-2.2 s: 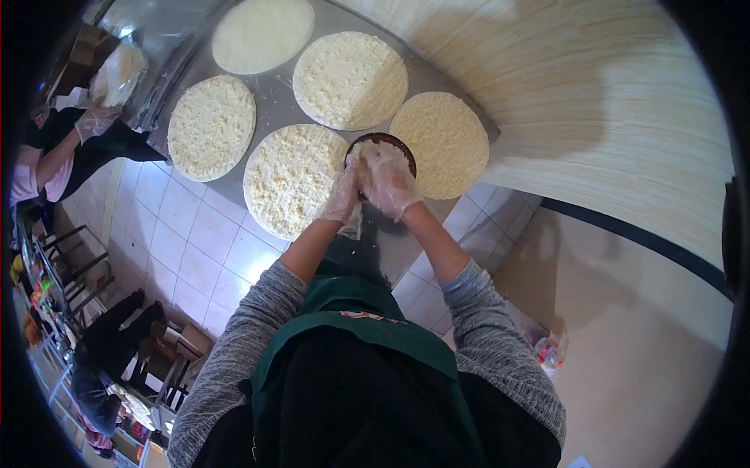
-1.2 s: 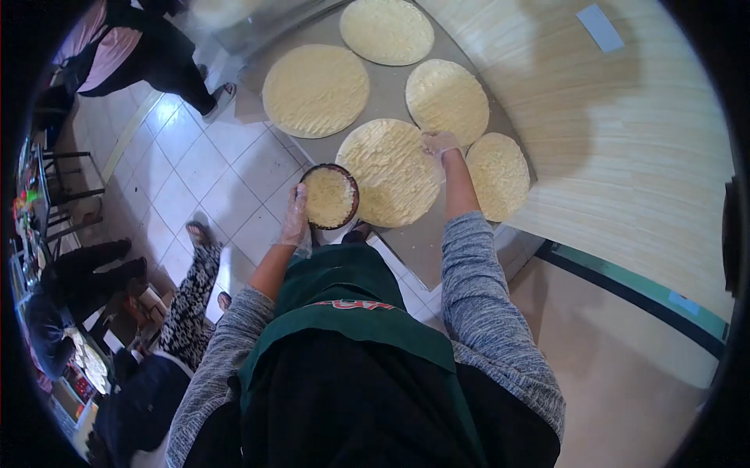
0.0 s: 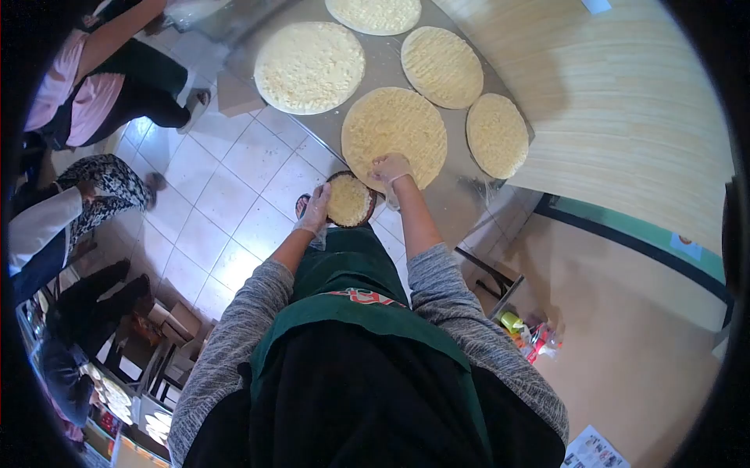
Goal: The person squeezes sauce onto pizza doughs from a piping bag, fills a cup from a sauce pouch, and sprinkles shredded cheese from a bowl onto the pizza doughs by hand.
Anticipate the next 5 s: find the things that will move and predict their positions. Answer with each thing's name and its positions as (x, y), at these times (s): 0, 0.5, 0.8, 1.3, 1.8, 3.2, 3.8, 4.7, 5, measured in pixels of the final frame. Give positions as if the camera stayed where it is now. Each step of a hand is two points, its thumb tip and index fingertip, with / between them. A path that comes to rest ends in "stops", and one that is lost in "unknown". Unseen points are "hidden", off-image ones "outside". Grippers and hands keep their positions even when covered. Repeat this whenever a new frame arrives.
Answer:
dark bowl of shredded cheese: (348, 200) (375, 223) (383, 219) (387, 166) (351, 175) (372, 154) (359, 146) (362, 138) (373, 146)
left hand: (325, 186)/(326, 186) (357, 204)/(359, 205) (365, 196)/(376, 200) (368, 157)/(361, 155) (325, 163)/(327, 162) (353, 139)/(345, 140) (328, 135)/(334, 139) (331, 127)/(338, 129) (343, 131)/(349, 136)
right hand: (369, 168)/(372, 168) (425, 181)/(428, 179) (447, 150)/(453, 151) (370, 186)/(377, 167) (416, 124)/(421, 119) (376, 154)/(376, 154) (421, 143)/(423, 145) (409, 165)/(411, 165) (417, 143)/(416, 145)

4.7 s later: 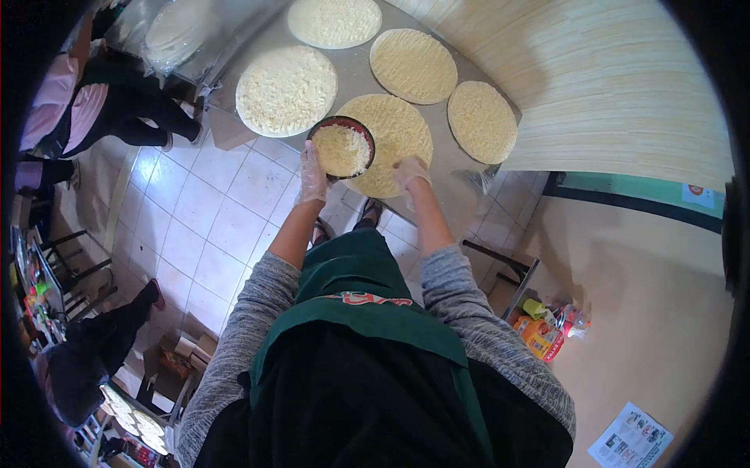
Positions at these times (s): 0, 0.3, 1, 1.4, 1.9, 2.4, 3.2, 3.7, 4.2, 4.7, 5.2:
dark bowl of shredded cheese: (341, 147) (355, 153) (350, 146) (352, 147) (351, 147) (330, 149) (345, 144) (322, 149) (315, 153) (310, 156) (317, 153)
left hand: (308, 142)/(318, 144) (323, 144)/(332, 148) (320, 136)/(329, 141) (320, 137)/(328, 143) (319, 136)/(328, 142) (296, 142)/(307, 146) (321, 136)/(322, 143) (288, 145)/(298, 149) unknown
right hand: (396, 166)/(399, 166) (395, 142)/(396, 145) (415, 139)/(415, 137) (417, 181)/(423, 180) (415, 139)/(419, 142) (416, 111)/(417, 112) (343, 158)/(346, 146) (393, 115)/(397, 111) (366, 111)/(371, 111) (362, 147)/(363, 143) (327, 140)/(335, 139)

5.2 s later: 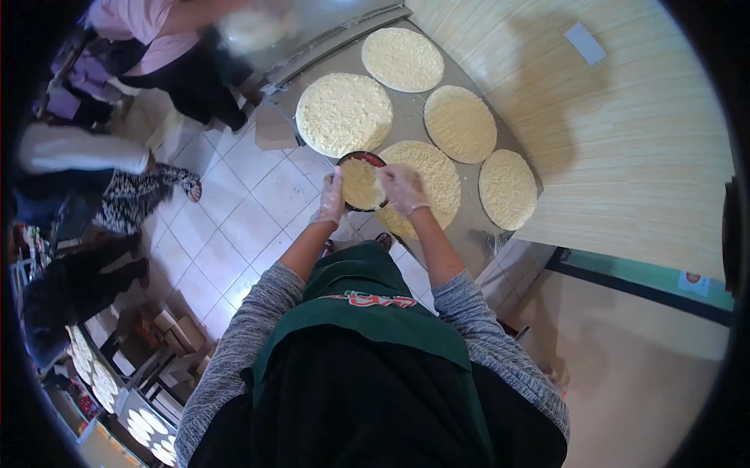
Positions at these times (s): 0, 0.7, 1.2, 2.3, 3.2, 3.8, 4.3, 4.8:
dark bowl of shredded cheese: (362, 181) (440, 153) (455, 151) (434, 128) (425, 107) (432, 109) (424, 104) (440, 102)
left hand: (336, 169)/(340, 173) (428, 135)/(417, 144) (441, 130)/(435, 140) (416, 108)/(411, 119) (418, 87)/(413, 96) (424, 86)/(417, 96) (414, 80)/(409, 94) (428, 82)/(421, 94)
right hand: (380, 174)/(385, 174) (424, 166)/(431, 165) (481, 134)/(478, 135) (457, 98)/(461, 100) (436, 86)/(447, 86) (467, 101)/(466, 106) (475, 107)/(479, 113) (427, 93)/(431, 95)

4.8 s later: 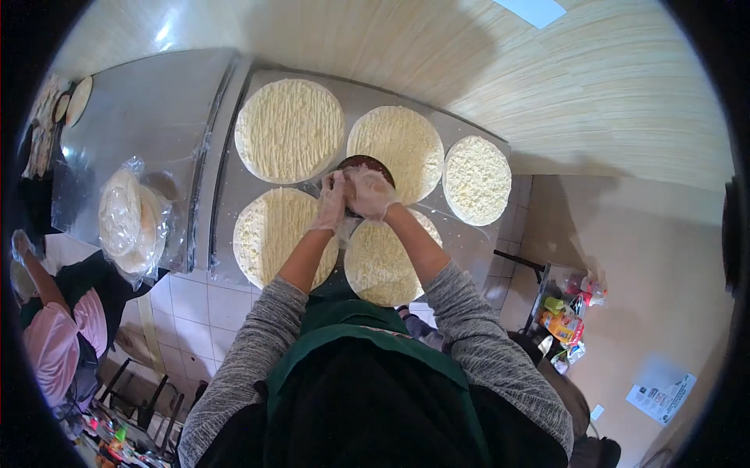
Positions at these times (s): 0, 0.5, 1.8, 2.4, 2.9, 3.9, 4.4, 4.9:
dark bowl of shredded cheese: (364, 178) (356, 188) (348, 200) (357, 207) (383, 201) (365, 208) (370, 206) (384, 200)
left hand: (338, 172)/(338, 175) (328, 175)/(329, 178) (319, 188)/(325, 189) (332, 194)/(333, 196) (359, 188)/(362, 189) (337, 194)/(339, 191) (342, 193)/(347, 193) (360, 184)/(364, 186)
right hand: (347, 192)/(351, 185) (398, 150)/(401, 151) (384, 175)/(388, 176) (423, 193)/(425, 193) (364, 224)/(368, 211) (423, 185)/(424, 186) (410, 176)/(412, 179) (375, 204)/(379, 202)

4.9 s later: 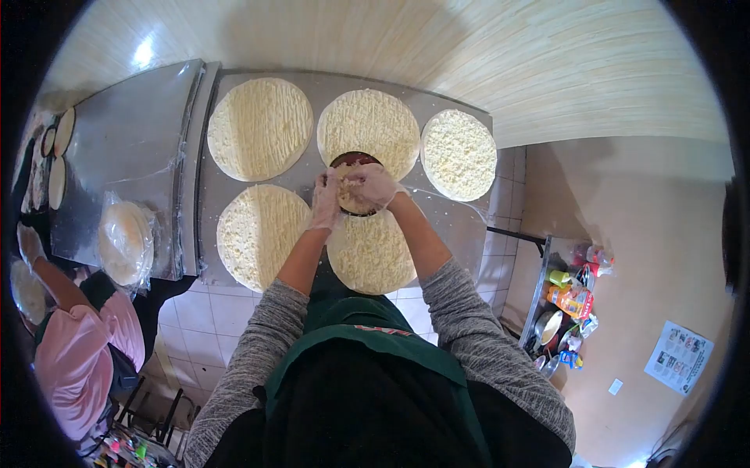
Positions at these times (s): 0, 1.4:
dark bowl of shredded cheese: (356, 183) (322, 189)
left hand: (328, 169)/(335, 172) (289, 183)/(298, 183)
right hand: (345, 188)/(350, 185) (354, 118)/(360, 113)

